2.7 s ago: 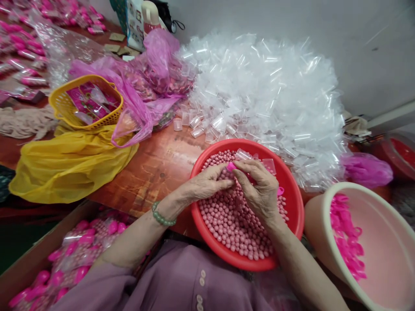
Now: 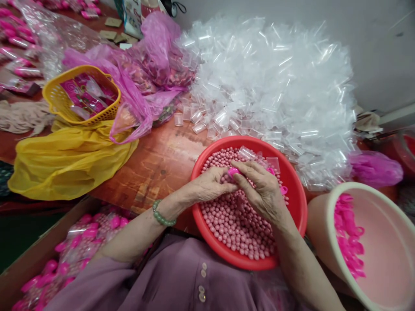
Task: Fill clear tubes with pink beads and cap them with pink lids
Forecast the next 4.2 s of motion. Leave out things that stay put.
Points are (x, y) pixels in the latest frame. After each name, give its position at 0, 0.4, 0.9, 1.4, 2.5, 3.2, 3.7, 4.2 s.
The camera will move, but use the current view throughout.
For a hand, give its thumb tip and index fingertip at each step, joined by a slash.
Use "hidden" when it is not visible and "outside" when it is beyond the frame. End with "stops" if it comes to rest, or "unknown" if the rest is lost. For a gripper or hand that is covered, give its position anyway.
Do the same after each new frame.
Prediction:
clear plastic tube: hidden hidden hidden hidden hidden (257, 198) (248, 196) (244, 194)
left hand: (249, 189)/(230, 189) (248, 183)/(245, 184) (247, 190)/(237, 188) (235, 194)/(228, 192) (249, 165)/(247, 170) unknown
right hand: (235, 176)/(227, 162) (219, 186)/(231, 153) (227, 184)/(224, 161) (230, 179)/(222, 171) (225, 190)/(231, 167) (256, 208)/(250, 189) (243, 203)/(239, 193) (256, 204)/(250, 189)

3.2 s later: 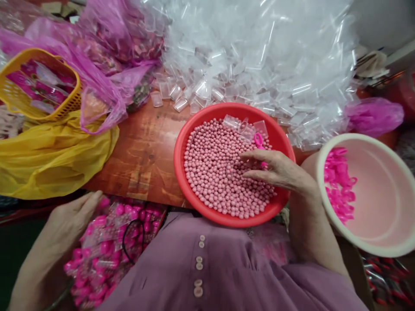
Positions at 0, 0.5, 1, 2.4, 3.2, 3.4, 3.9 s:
clear plastic tube: (243, 164) (234, 163) (226, 161) (214, 149) (215, 150) (221, 152) (210, 158)
pink lid: (259, 140) (259, 140) (259, 140) (262, 140) (263, 136) (261, 140) (227, 169)
right hand: (241, 173)/(236, 156) (229, 171)/(226, 163) (237, 168)/(231, 154) (259, 151)/(262, 146) (258, 149)/(249, 142) (255, 157)/(243, 149) (226, 178)/(223, 181)

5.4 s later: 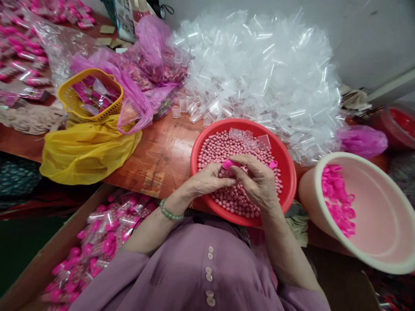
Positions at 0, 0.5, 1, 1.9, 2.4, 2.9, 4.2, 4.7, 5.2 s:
pink lid: (227, 164) (229, 162) (226, 161) (228, 164) (168, 199) hidden hidden hidden hidden
clear plastic tube: hidden hidden hidden hidden hidden (250, 144) (232, 158) stops
left hand: (244, 184)/(232, 183) (245, 174)/(231, 179) (240, 170)/(231, 180) (228, 153)/(231, 165) (171, 188)/(173, 202) (139, 212)/(147, 210) (230, 166)/(235, 150) (234, 162)/(231, 164) (233, 162)/(231, 162)
right hand: (231, 166)/(226, 160) (233, 168)/(228, 158) (218, 178)/(225, 153) (223, 181)/(226, 152) (248, 153)/(244, 142) (247, 148)/(243, 140) (233, 170)/(227, 156) (233, 167)/(231, 150) (236, 162)/(244, 160)

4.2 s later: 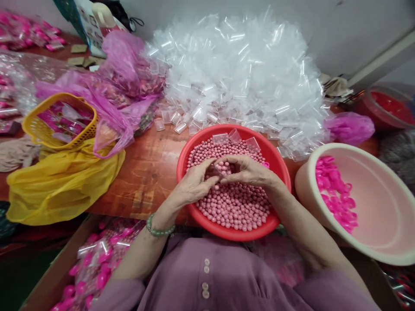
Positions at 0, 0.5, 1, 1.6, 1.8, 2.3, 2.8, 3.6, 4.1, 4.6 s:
clear plastic tube: (219, 169) (219, 167) (218, 169) (215, 166) (224, 168) (219, 169) (212, 165) (213, 168) (213, 171) (212, 172)
pink lid: (267, 165) (267, 165) (267, 165) (260, 172) (260, 172) (256, 169) (226, 168) (226, 166) (222, 165) (220, 166)
left hand: (219, 178)/(223, 160) (222, 174)/(220, 175) (221, 174)/(219, 174) (225, 171)/(222, 165) (232, 177)/(230, 165) (224, 182)/(226, 163) (224, 171)/(222, 165) (225, 176)/(224, 169) (225, 178)/(228, 173) (226, 177)/(222, 178)
right hand: (221, 183)/(214, 169) (220, 181)/(217, 162) (223, 176)/(231, 172) (264, 167)/(265, 166) (263, 174)/(262, 170) (252, 171)/(251, 171) (236, 174)/(231, 176) (224, 171)/(218, 156) (223, 166)/(218, 157) (214, 181)/(211, 160)

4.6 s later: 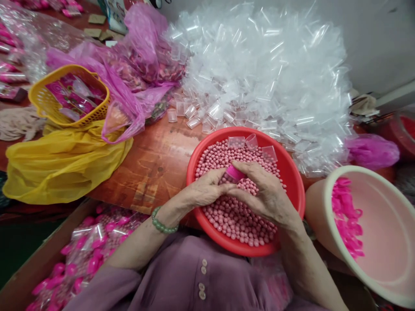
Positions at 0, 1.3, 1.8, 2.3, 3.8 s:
clear plastic tube: (228, 179) (227, 199) hidden hidden hidden
pink lid: (235, 172) (230, 184) (153, 234) hidden hidden
clear plastic tube: (236, 143) (236, 143) (235, 145) (233, 148) (242, 181)
right hand: (228, 189)/(229, 166) (223, 198)/(227, 176) (240, 145)/(232, 144) (226, 155)/(226, 146) (260, 185)/(253, 187)

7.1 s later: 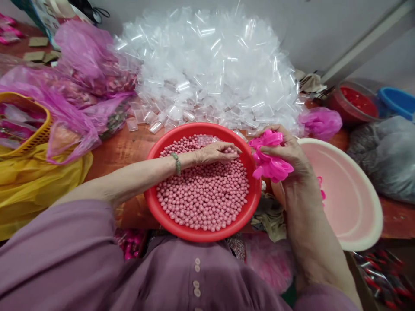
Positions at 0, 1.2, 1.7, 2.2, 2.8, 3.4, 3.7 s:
clear plastic tube: (229, 150) (202, 177) (183, 171) (179, 175) (177, 168) (176, 163) (175, 168)
handful of pink lids: (270, 156) (225, 168) (204, 171) stops
left hand: (239, 158)/(240, 158) (209, 191)/(207, 195) (188, 187)/(197, 173) (179, 196)/(192, 171) (181, 169)/(185, 163) (183, 170)/(186, 161) (186, 176)/(187, 171)
right hand: (259, 149)/(267, 135) (220, 164)/(219, 154) (192, 176)/(189, 159) (184, 196)/(179, 154) (229, 163)/(231, 148) (220, 175)/(215, 176) (218, 167)/(217, 163)

